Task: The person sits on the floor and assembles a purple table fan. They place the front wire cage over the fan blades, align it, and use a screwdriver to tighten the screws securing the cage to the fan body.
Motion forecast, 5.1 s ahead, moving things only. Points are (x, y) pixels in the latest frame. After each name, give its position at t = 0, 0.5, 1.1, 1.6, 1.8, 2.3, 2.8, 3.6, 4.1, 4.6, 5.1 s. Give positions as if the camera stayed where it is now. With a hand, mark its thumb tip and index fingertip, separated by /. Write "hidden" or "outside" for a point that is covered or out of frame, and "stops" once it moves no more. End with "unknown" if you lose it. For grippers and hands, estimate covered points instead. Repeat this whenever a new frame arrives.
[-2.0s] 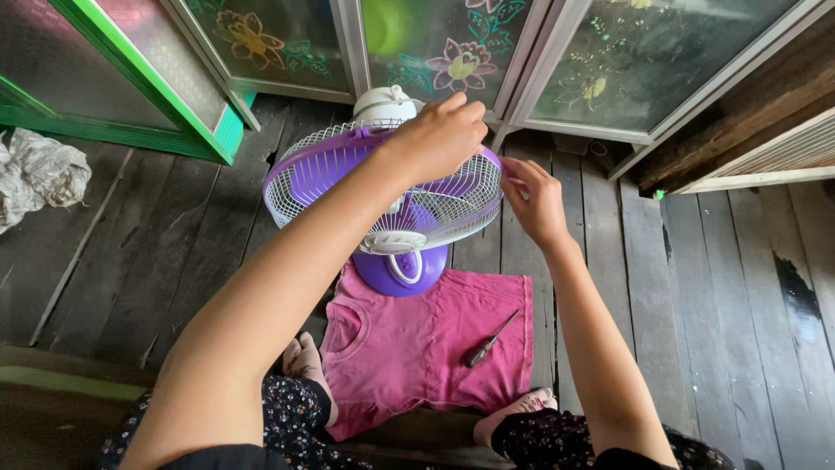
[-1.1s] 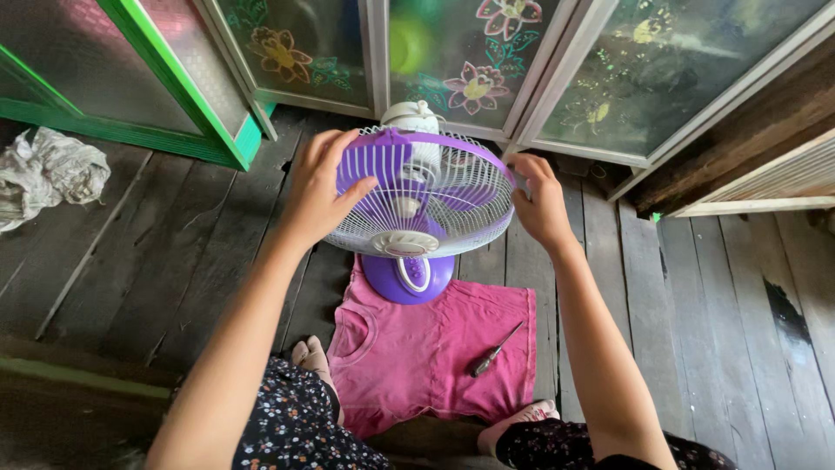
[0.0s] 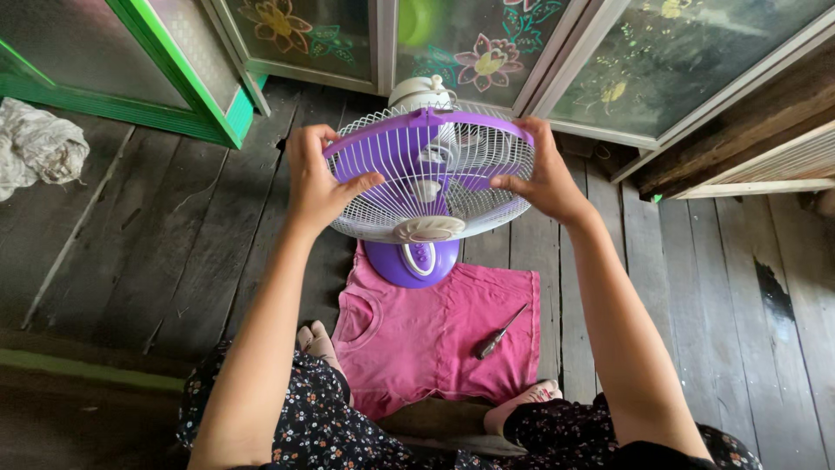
purple and white table fan: (424, 183) (431, 182) (436, 180) (438, 172) (440, 167) (445, 158) (443, 166) (434, 193) stops
dark-handled screwdriver: (500, 336) (500, 336) (500, 336) (500, 336) (500, 336) (503, 329) (514, 329) (531, 328) (562, 287) (586, 273) (406, 207)
left hand: (384, 181)/(333, 139) (397, 188)/(341, 156) (343, 161)/(324, 157) (343, 171)/(329, 172) (344, 172)/(331, 174) (344, 170)/(334, 173) (344, 172)/(334, 172) (402, 225)/(353, 167) (425, 233)/(364, 189) (431, 230)/(371, 186) (401, 226)/(367, 189)
right hand: (490, 187)/(518, 121) (498, 181)/(522, 119) (523, 193)/(549, 158) (477, 319)/(483, 307) (468, 352)/(473, 335) (465, 351)/(469, 342) (485, 348)/(490, 343) (530, 330)/(529, 316) (600, 286)/(600, 284) (582, 306)/(595, 284) (394, 263)/(364, 236)

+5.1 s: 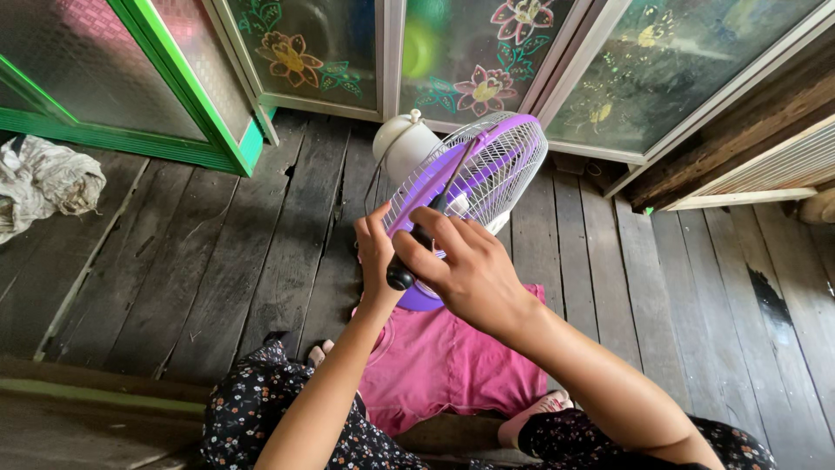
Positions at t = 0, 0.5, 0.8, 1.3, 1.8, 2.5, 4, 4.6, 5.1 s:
purple and white table fan: (450, 202) (450, 200) (445, 198) (442, 203) (425, 206) stops
dark-handled screwdriver: (437, 209) (427, 201) (420, 199) (345, 216) (341, 174) (350, 167) (353, 167) stops
left hand: (417, 237)/(386, 204) (428, 242)/(384, 203) (422, 237)/(366, 189) (361, 234)/(309, 191) (307, 179)/(259, 168) (318, 170)/(279, 163) (294, 171)/(292, 164) (293, 171)/(300, 168) (299, 177)/(308, 170)
right hand: (423, 262)/(398, 237) (413, 253)/(382, 227) (404, 247)/(370, 225) (340, 237)/(325, 198) (488, 139)/(476, 127) (490, 148)/(479, 142) stops

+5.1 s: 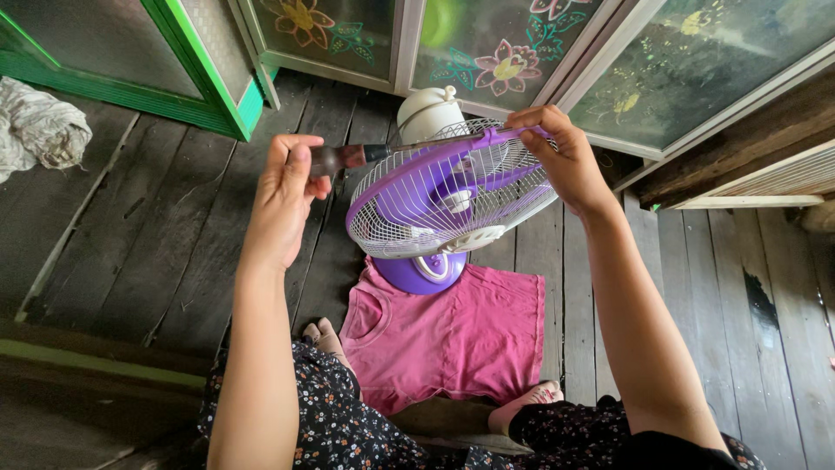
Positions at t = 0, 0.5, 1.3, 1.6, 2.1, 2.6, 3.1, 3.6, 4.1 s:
dark-handled screwdriver: (374, 153) (378, 157) (387, 155) (391, 156) (390, 158) (390, 162) (389, 165) (387, 167) (381, 180)
left hand: (311, 154)/(320, 147) (331, 184)/(326, 150) (341, 168)/(335, 146) (344, 179)/(336, 147) (341, 177)/(335, 157) (337, 172)/(332, 158) (343, 183)/(344, 163) (349, 184)/(347, 164) (352, 195)/(352, 199)

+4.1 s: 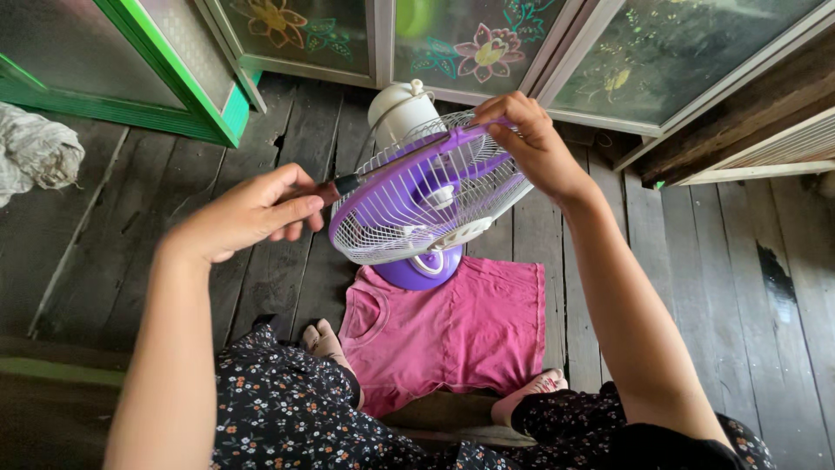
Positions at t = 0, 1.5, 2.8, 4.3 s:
dark-handled screwdriver: (348, 183) (345, 177) (342, 168) (312, 196)
left hand: (318, 201)/(321, 204) (305, 192)/(306, 176) (310, 196)/(298, 177) (303, 237)/(295, 214)
right hand: (488, 128)/(480, 127) (489, 128)/(478, 127) (488, 128)/(478, 125) (509, 158)/(506, 145)

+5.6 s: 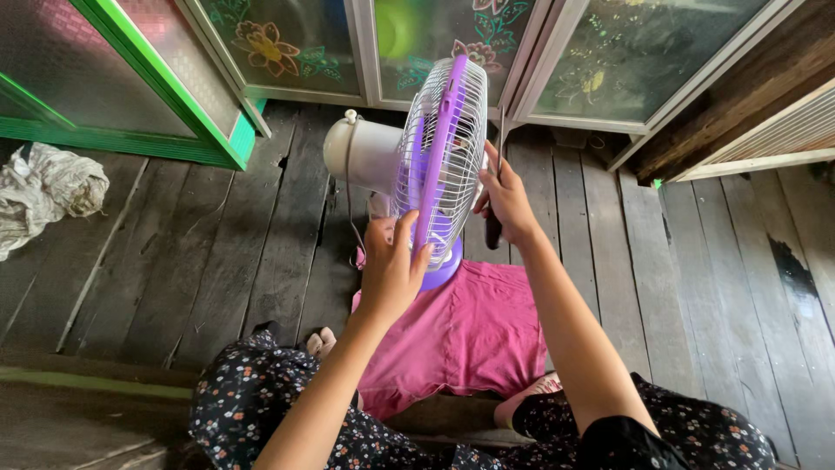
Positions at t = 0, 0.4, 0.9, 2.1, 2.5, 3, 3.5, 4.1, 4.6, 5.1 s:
dark-handled screwdriver: (496, 193) (485, 263) (489, 248) (441, 223) (437, 220) (435, 214) (444, 216) stops
left hand: (428, 246)/(411, 212) (408, 236)/(386, 207) (409, 222)/(399, 150) (424, 235)/(405, 161) (426, 234)/(405, 162) (432, 233)/(410, 164) (440, 232)/(416, 166) stops
right hand: (484, 175)/(486, 147) (498, 248)/(486, 244) (486, 267)/(489, 236) (448, 243)/(436, 236) (443, 240)/(429, 234) (434, 227)/(431, 230) (438, 232)/(441, 238) (446, 235)/(438, 239) (447, 233)/(442, 239) (447, 232)/(435, 239)

